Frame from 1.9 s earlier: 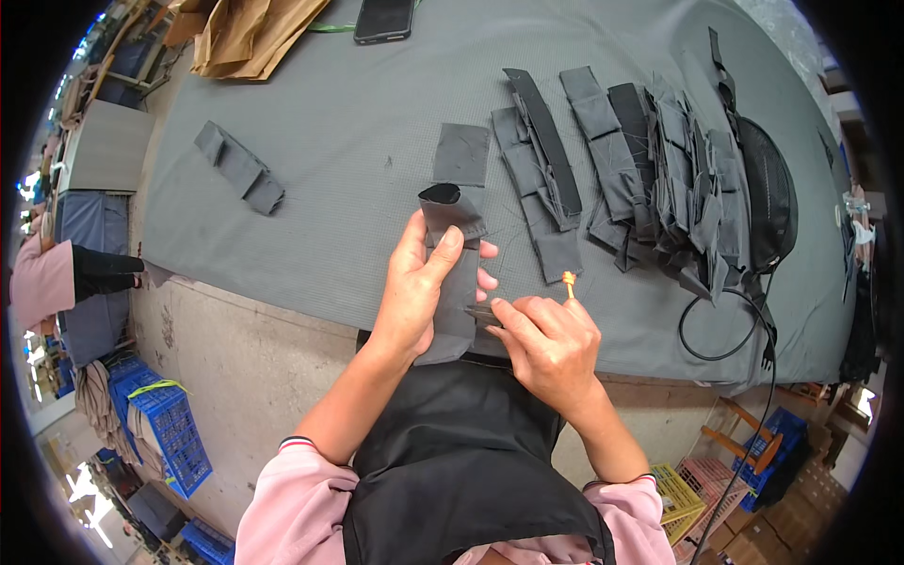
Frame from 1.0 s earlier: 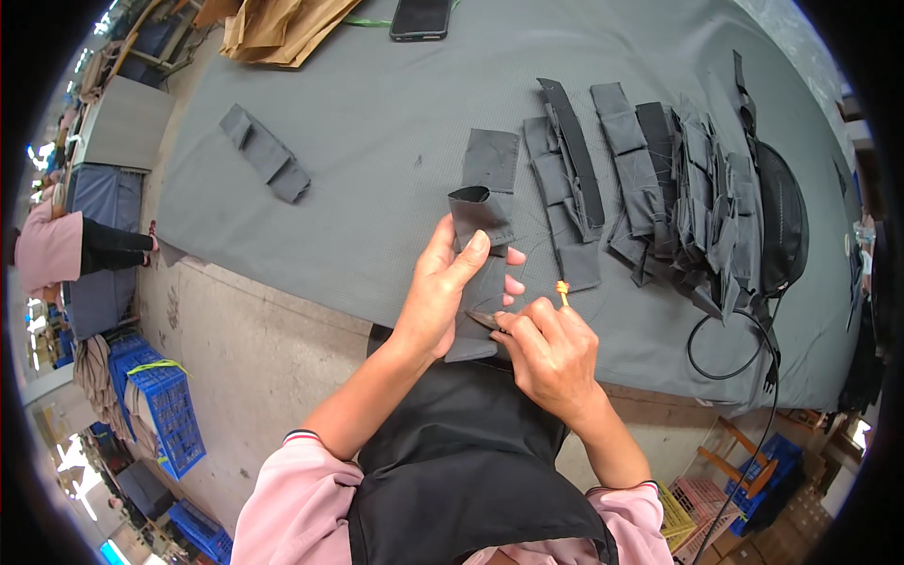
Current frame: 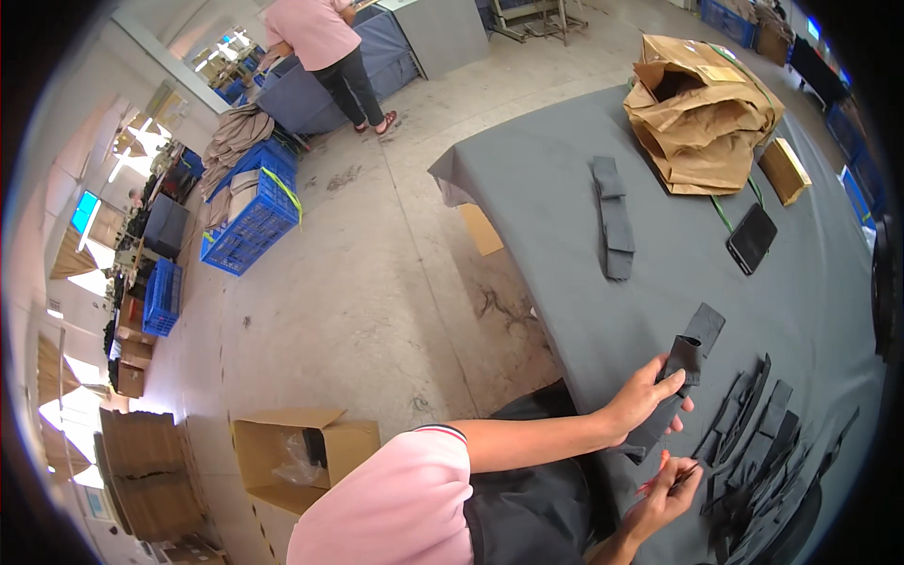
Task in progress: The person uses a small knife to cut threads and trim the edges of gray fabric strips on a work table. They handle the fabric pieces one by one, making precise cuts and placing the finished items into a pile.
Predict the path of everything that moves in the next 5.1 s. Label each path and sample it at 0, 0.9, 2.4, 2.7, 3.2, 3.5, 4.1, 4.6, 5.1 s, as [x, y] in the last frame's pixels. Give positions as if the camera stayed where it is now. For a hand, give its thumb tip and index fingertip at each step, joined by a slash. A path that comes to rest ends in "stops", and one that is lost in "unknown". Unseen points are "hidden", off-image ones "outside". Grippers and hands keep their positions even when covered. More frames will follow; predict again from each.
thread snips with orange cord: [681, 477] [652, 467] [721, 450] [701, 430] [662, 490] [666, 484] stops
gray fabric strip: [675, 379] [656, 376] [661, 447] [662, 459] [648, 445] [644, 446] stops
left hand: [686, 367]/[689, 365] [663, 336]/[673, 354] [648, 456]/[662, 417] [654, 480]/[645, 453] [661, 451]/[668, 435] [658, 449]/[664, 434] [664, 442]/[671, 432] [669, 442]/[674, 430] [662, 452]/[670, 442]
right hand: [672, 460]/[668, 469] [641, 456]/[662, 450] [707, 434]/[705, 439] [693, 423]/[686, 429] [651, 480]/[676, 476] stops

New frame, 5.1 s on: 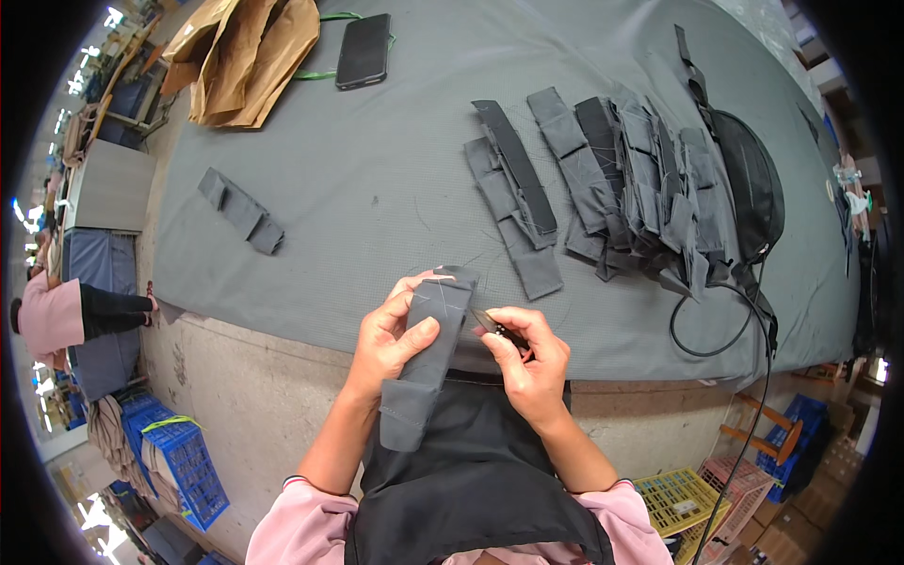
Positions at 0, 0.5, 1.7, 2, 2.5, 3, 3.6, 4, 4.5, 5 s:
thread snips with orange cord: [499, 331] [479, 328] [501, 294] [517, 268] [508, 337] [533, 330] [506, 287] [513, 288] [493, 333] [532, 310]
gray fabric strip: [429, 346] [437, 338] [462, 333] [470, 321] [445, 333] [442, 325] [445, 322] [447, 326] [435, 326] [452, 307]
left hand: [442, 327]/[450, 301] [458, 342]/[428, 333] [465, 334]/[436, 345] [476, 331]/[457, 336] [459, 318]/[437, 318] [442, 296]/[448, 289] [449, 310]/[458, 296] [437, 294]/[459, 289] [418, 277]/[439, 275] [431, 278]/[420, 288]
right hand: [480, 337]/[493, 318] [472, 335]/[479, 312] [476, 295]/[485, 286] [493, 266]/[499, 279] [475, 331]/[481, 322] [511, 322]/[510, 319] [482, 290]/[484, 304] [487, 298]/[488, 312] [472, 332]/[469, 299] [487, 317]/[485, 318]

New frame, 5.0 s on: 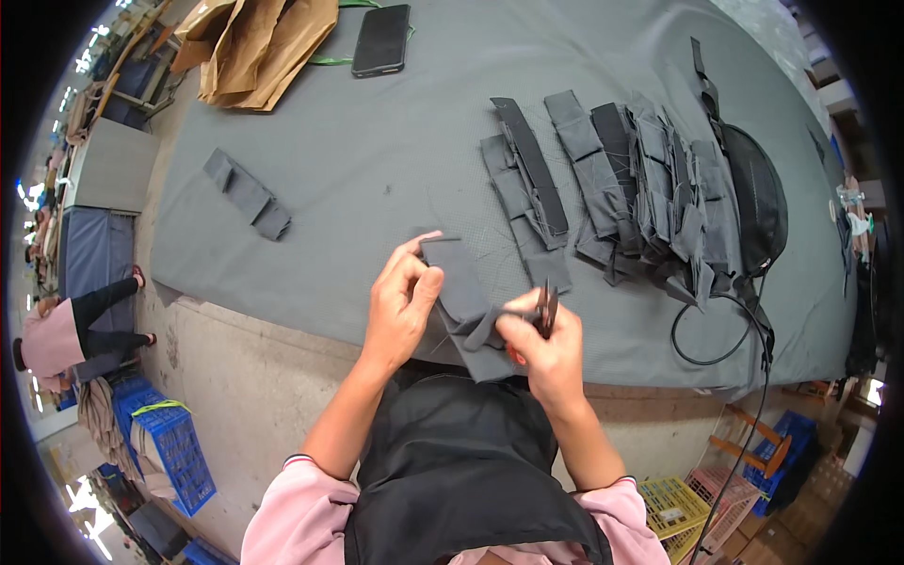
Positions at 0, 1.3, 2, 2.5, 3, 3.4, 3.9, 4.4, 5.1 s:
thread snips with orange cord: [545, 311] [522, 313] [528, 316] [524, 321] [522, 320] [523, 320] [529, 329] [516, 316] [543, 321]
gray fabric strip: [463, 304] [468, 316] [469, 316] [470, 315] [470, 319] [468, 319] [471, 321] [476, 323] [481, 323]
left hand: [444, 272]/[430, 282] [474, 314]/[450, 328] [475, 321]/[460, 331] [476, 320]/[470, 329] [463, 311]/[441, 334] [462, 310]/[454, 320] [466, 313]/[459, 324] [475, 326]/[466, 322] [476, 322]/[474, 317]
right hand: [499, 316]/[497, 316] [522, 323]/[529, 300] [524, 326]/[534, 305] [521, 330]/[530, 311] [522, 330]/[530, 311] [532, 335]/[536, 312] [528, 337]/[533, 317] [519, 326]/[525, 304] [534, 322]/[536, 303]

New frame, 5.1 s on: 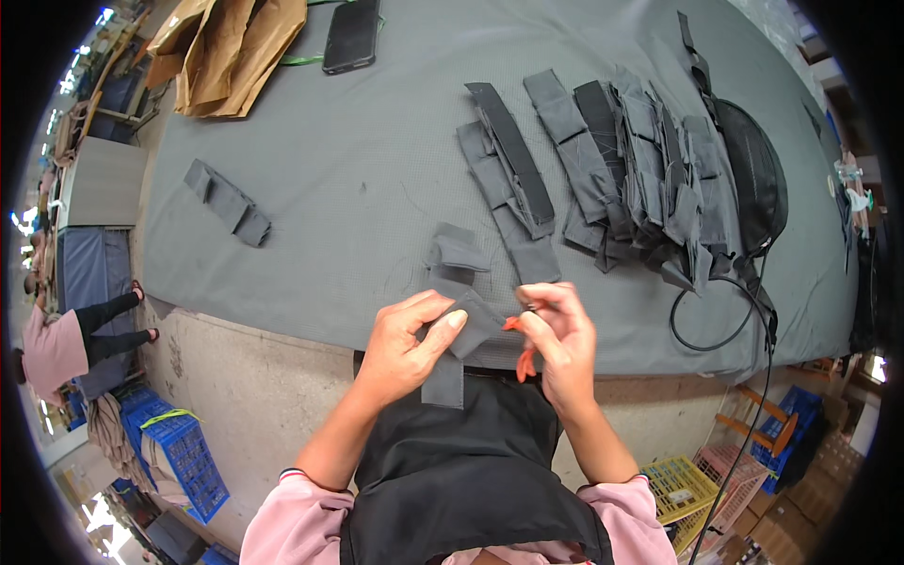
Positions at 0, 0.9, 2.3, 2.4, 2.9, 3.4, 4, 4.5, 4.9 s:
thread snips with orange cord: [531, 314] [532, 330] [507, 338] [506, 338] [508, 337] [488, 348] [489, 346] [497, 344] [490, 347]
left hand: [460, 319]/[459, 313] [466, 308]/[465, 318] [453, 291]/[464, 283] [454, 292]/[465, 283] [453, 293]/[459, 295] [454, 290]/[464, 290] [459, 292]/[466, 294] stops
right hand: [522, 315]/[523, 294] [511, 338]/[521, 295] [502, 345]/[509, 325] [503, 344]/[509, 326] [504, 344]/[508, 328] [491, 352]/[497, 337] [496, 358]/[503, 342] [496, 351]/[507, 336] [488, 355]/[502, 342]

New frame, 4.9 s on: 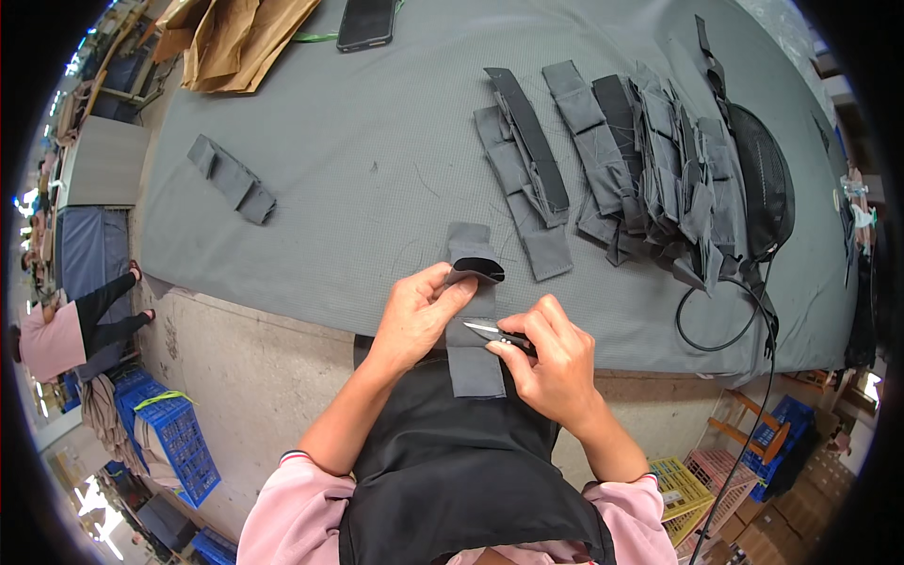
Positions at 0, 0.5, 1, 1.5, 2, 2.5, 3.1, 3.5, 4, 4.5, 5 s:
thread snips with orange cord: [499, 336] [493, 333] [525, 333] [565, 221] [572, 175] [549, 241] [533, 261] [509, 286] [500, 299] [515, 299] [487, 311]
gray fabric strip: [473, 308] [473, 308] [449, 304] [343, 223] [274, 160] stops
gray fabric strip with black backing: [530, 141] [530, 141] [530, 141] [530, 141] [522, 151] [520, 212] [477, 301] [461, 317] [456, 325] [457, 325] [464, 329]
left hand: [470, 280]/[479, 283] [473, 280]/[480, 280] [422, 278]/[436, 283] [267, 235]/[316, 247] [429, 205]/[424, 168] [512, 264]/[502, 194] [466, 271]/[469, 278] [453, 243]/[439, 288] [461, 248]/[444, 294] stops
right hand: [496, 344]/[512, 332] [491, 341]/[507, 327] [506, 342]/[522, 321] [544, 217]/[555, 203] [526, 202]/[547, 158] [507, 246]/[532, 208] [511, 287]/[509, 261] [501, 298]/[510, 268] [509, 309]/[509, 282] [519, 308]/[522, 284] [505, 325]/[502, 298]

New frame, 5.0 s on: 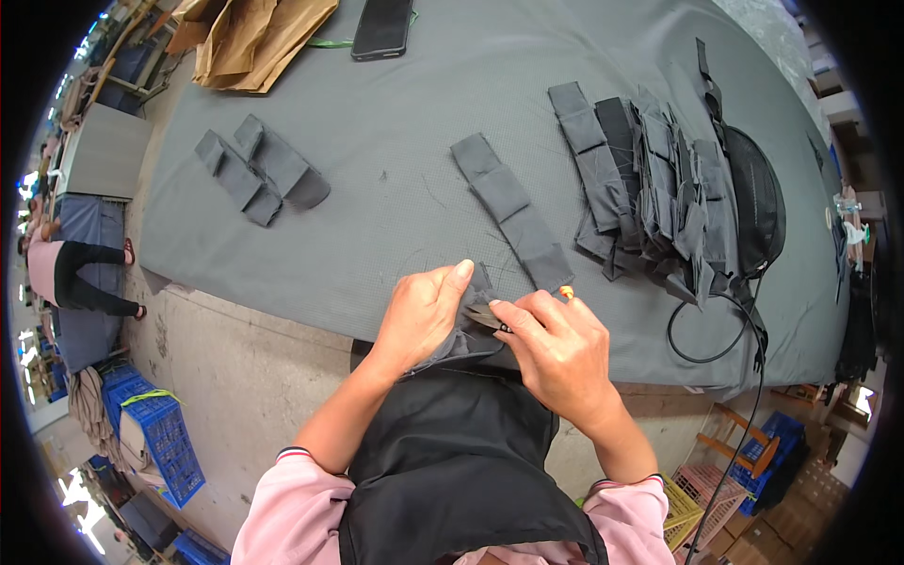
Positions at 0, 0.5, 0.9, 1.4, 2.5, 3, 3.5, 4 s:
thread snips with orange cord: [490, 319] [495, 315] [498, 320] [493, 316] [484, 336] [487, 344] stops
gray fabric strip with black backing: [466, 336] [467, 332] [466, 331] [468, 335] [446, 359] [445, 359] [441, 365] [444, 369]
left hand: [467, 260]/[447, 302] [465, 259]/[447, 299] [468, 265]/[444, 301] [476, 272]/[447, 302] [483, 295]/[459, 337] [483, 294]/[466, 335] [487, 308]/[480, 341] [498, 314]/[490, 347]
right hand: [506, 334]/[505, 308] [505, 327]/[510, 303] [517, 334]/[513, 311] [520, 333]/[510, 311] [515, 339]/[506, 330] [508, 349]/[495, 327] [510, 346]/[503, 335] [517, 340]/[500, 334]

